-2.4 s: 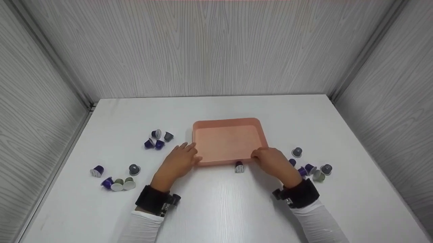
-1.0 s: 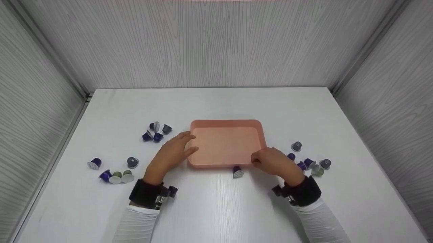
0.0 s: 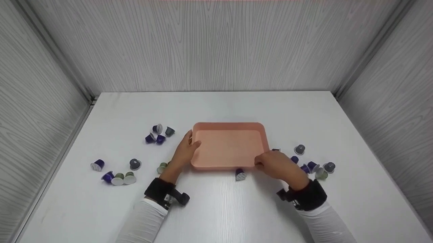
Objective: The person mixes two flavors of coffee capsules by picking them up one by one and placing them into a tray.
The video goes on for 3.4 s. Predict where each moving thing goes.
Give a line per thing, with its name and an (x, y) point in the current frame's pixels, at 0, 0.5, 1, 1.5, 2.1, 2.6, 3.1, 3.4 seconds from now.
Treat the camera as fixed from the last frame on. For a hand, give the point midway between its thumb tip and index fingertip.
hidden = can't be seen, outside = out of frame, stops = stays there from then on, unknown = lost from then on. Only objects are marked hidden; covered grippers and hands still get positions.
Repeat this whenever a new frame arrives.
purple coffee capsule with striped lid: (240, 175) (240, 175) (240, 175) (240, 178) (242, 177) (250, 158) (252, 142) (255, 136)
right hand: (255, 163) (247, 161) (236, 171) (238, 174) (238, 174) (244, 156) (246, 140) (248, 133)

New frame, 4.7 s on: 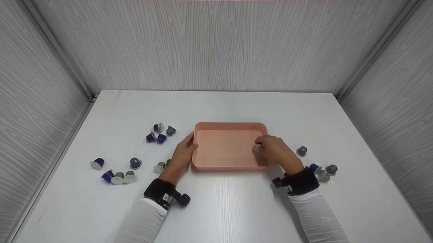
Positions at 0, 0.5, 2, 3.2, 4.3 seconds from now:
right hand: (253, 144) (258, 143) (271, 152) (272, 156) (273, 148)

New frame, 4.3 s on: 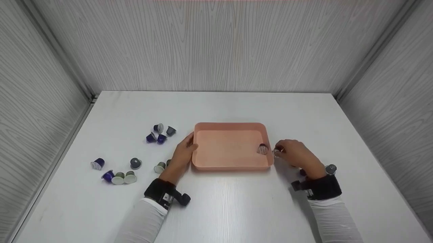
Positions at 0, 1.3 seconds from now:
purple coffee capsule with striped lid: (277, 152) (257, 132)
right hand: (272, 148) (252, 129)

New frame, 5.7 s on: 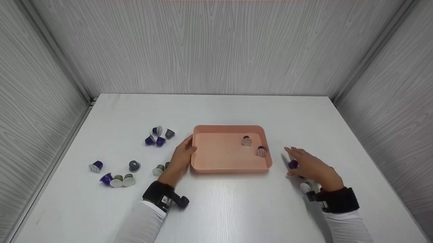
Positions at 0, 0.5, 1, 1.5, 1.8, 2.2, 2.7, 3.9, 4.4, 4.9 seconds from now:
right hand: (283, 157) (289, 152) (295, 149) (298, 151) (297, 152) (297, 156) (297, 155) (295, 152) (292, 150) (288, 148)

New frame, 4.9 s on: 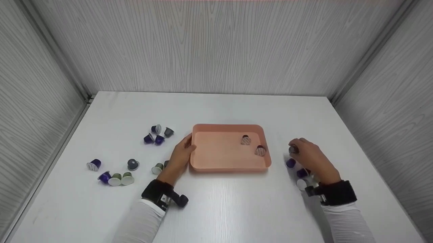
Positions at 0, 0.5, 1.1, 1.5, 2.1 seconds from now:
gray coffee capsule: (293, 149) (286, 142) (271, 131) (261, 129) (254, 126)
right hand: (288, 147) (280, 141) (266, 131) (255, 129) (248, 124)

